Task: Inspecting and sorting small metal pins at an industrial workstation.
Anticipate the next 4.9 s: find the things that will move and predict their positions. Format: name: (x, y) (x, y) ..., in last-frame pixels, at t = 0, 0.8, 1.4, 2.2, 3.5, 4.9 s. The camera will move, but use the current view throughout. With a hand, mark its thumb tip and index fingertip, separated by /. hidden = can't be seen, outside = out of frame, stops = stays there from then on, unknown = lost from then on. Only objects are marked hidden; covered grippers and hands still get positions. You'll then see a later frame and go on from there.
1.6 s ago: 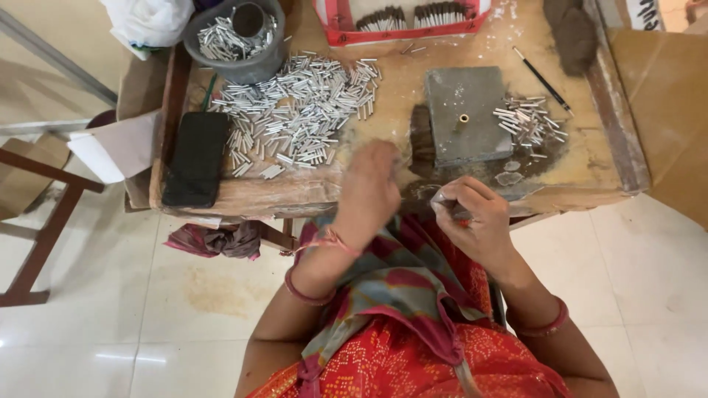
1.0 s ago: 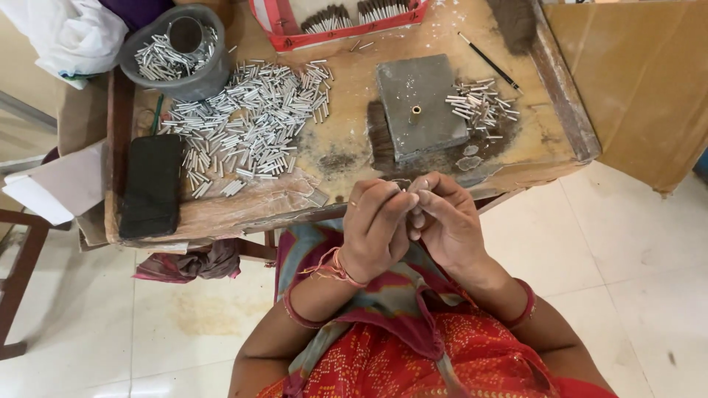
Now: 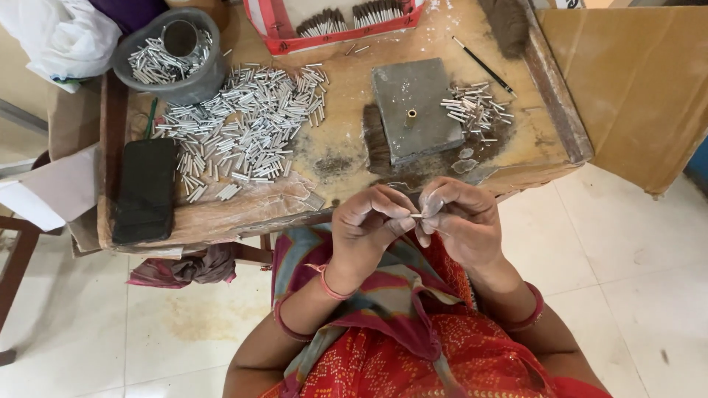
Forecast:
left hand: (409, 221)/(401, 216) (406, 220)/(397, 215) (412, 220)/(407, 222) (418, 225)/(412, 228) (357, 98)/(366, 90) (394, 194)/(395, 175)
right hand: (438, 216)/(432, 210) (422, 219)/(421, 196) (429, 222)/(431, 215) (420, 229)/(424, 221) (381, 155)/(377, 144) (409, 185)/(402, 187)

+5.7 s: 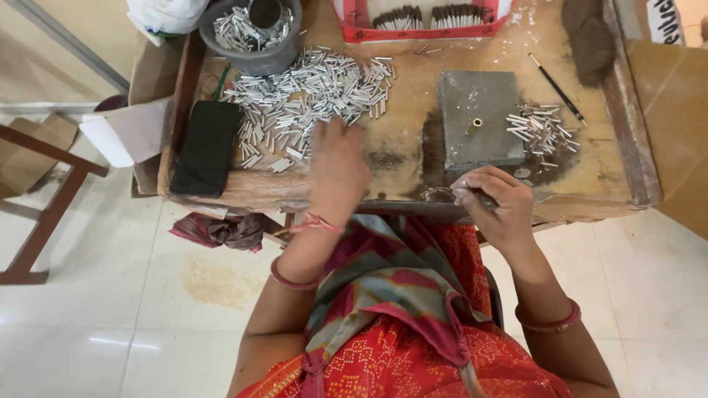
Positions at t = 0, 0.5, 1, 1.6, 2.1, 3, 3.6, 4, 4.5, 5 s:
small silver metal pin: hidden hidden hidden (468, 211) (474, 220) (473, 220) (470, 216) (476, 223) (480, 226) (485, 235)
left hand: (366, 151)/(366, 138) (406, 156)/(411, 148) (463, 201)/(469, 189) (463, 230)/(477, 219) (464, 222)/(457, 218) (463, 223)/(457, 219) (461, 221)/(455, 215) (466, 224)/(462, 222) (475, 230)/(467, 223) (479, 235)/(468, 237)
right hand: (459, 189)/(462, 181) (453, 183)/(458, 178) (488, 199)/(482, 195) (487, 231)/(486, 217) (493, 223)/(492, 215) (489, 223)/(491, 213) (480, 218)/(483, 208) (489, 225)/(488, 215) (490, 230)/(495, 222) (486, 239)/(495, 231)

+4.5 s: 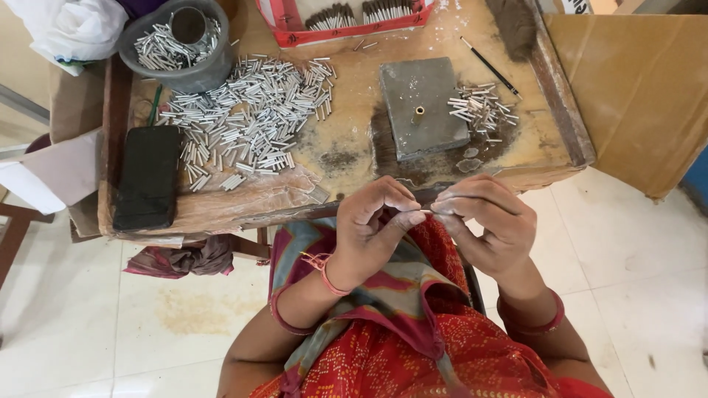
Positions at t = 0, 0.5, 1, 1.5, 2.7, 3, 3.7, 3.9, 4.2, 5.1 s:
tuft of brown bristles: hidden hidden hidden hidden (381, 146) (394, 175) (429, 191) (437, 195) (435, 188) hidden
left hand: (422, 216)/(413, 211) (426, 221)/(417, 224) (402, 147)/(398, 142) (383, 100)/(377, 104) (373, 156)/(371, 148) (395, 190)/(398, 160) (395, 193)/(393, 187) (328, 169)/(331, 151) (299, 153)/(297, 140) (410, 210)/(416, 194)
right hand: (436, 213)/(439, 205) (434, 223)/(440, 214) (437, 148)/(438, 146) (430, 120)/(429, 116) (391, 145)/(390, 138) (415, 170)/(407, 169) (406, 190)/(408, 183) (410, 186)/(414, 180) (410, 182)/(413, 175) (436, 207)/(427, 194)

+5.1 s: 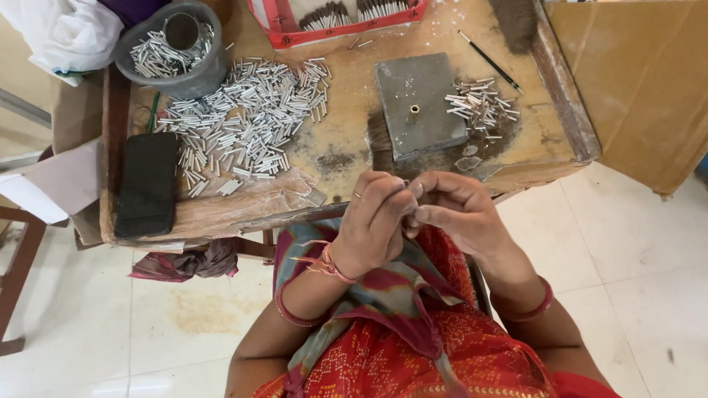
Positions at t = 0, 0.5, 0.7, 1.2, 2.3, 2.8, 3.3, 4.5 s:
small silver metal pin: hidden (416, 199) (419, 199) (415, 203) (425, 207) (405, 196) (386, 186) (410, 196)
left hand: (404, 206)/(409, 189) (410, 203)/(401, 198) (412, 205)/(400, 201) (412, 209)/(401, 203) (421, 215)/(413, 210) (385, 187)/(378, 188) (377, 189)/(369, 187) (400, 192)/(394, 201)
right hand: (431, 202)/(421, 190) (438, 202)/(435, 195) (439, 201)/(434, 193) (432, 204)/(431, 200) (435, 207)/(434, 199) (419, 191)/(420, 184) (394, 190)/(395, 170) (415, 197)/(421, 192)

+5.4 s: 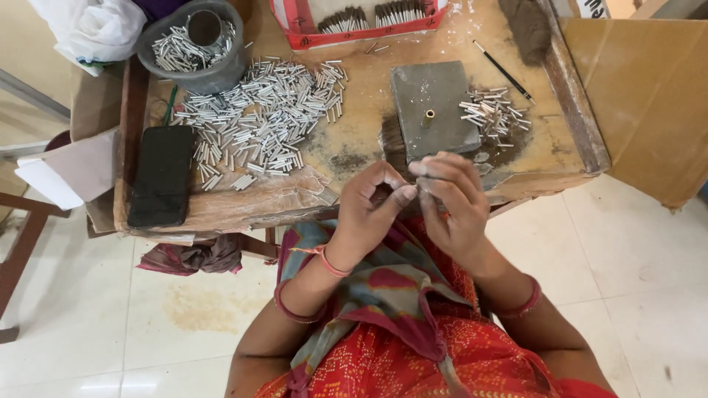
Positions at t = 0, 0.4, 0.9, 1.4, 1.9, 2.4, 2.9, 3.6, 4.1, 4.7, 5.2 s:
left hand: (408, 188)/(398, 187) (397, 177)/(389, 139) (378, 185)/(380, 143) (384, 160)/(384, 148) (401, 193)/(406, 168) (401, 189)/(398, 187) (294, 173)/(297, 153) (391, 189)/(403, 173) (410, 200)/(414, 188) (416, 208)/(414, 202) (417, 203)/(408, 199)
right hand: (421, 179)/(420, 172) (463, 134)/(467, 127) (399, 169)/(397, 161) (398, 159)/(397, 147) (424, 181)/(420, 180) (408, 195)/(411, 180) (406, 193)/(408, 188) (412, 190)/(413, 183) (433, 193)/(428, 190) (446, 205)/(442, 199) (446, 203)/(442, 196)

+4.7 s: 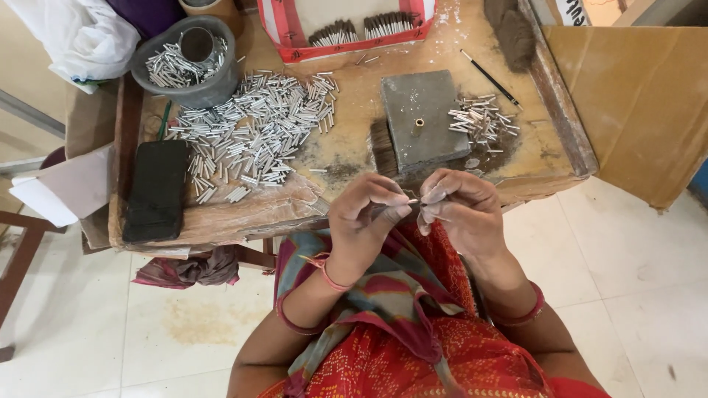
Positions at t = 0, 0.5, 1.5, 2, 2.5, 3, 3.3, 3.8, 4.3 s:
left hand: (405, 210)/(402, 203) (406, 205)/(397, 201) (406, 207)/(397, 201) (406, 209)/(399, 202) (404, 205)/(397, 199) (408, 209)/(399, 204) (411, 214)/(402, 208) (399, 203)/(389, 197) (398, 204)/(392, 200)
right hand: (434, 206)/(430, 200) (434, 204)/(429, 197) (436, 205)/(434, 199) (424, 206)/(422, 202) (419, 203)/(418, 186) (425, 203)/(422, 192) (420, 204)/(419, 195) (416, 204)/(430, 179) (409, 217)/(418, 174)

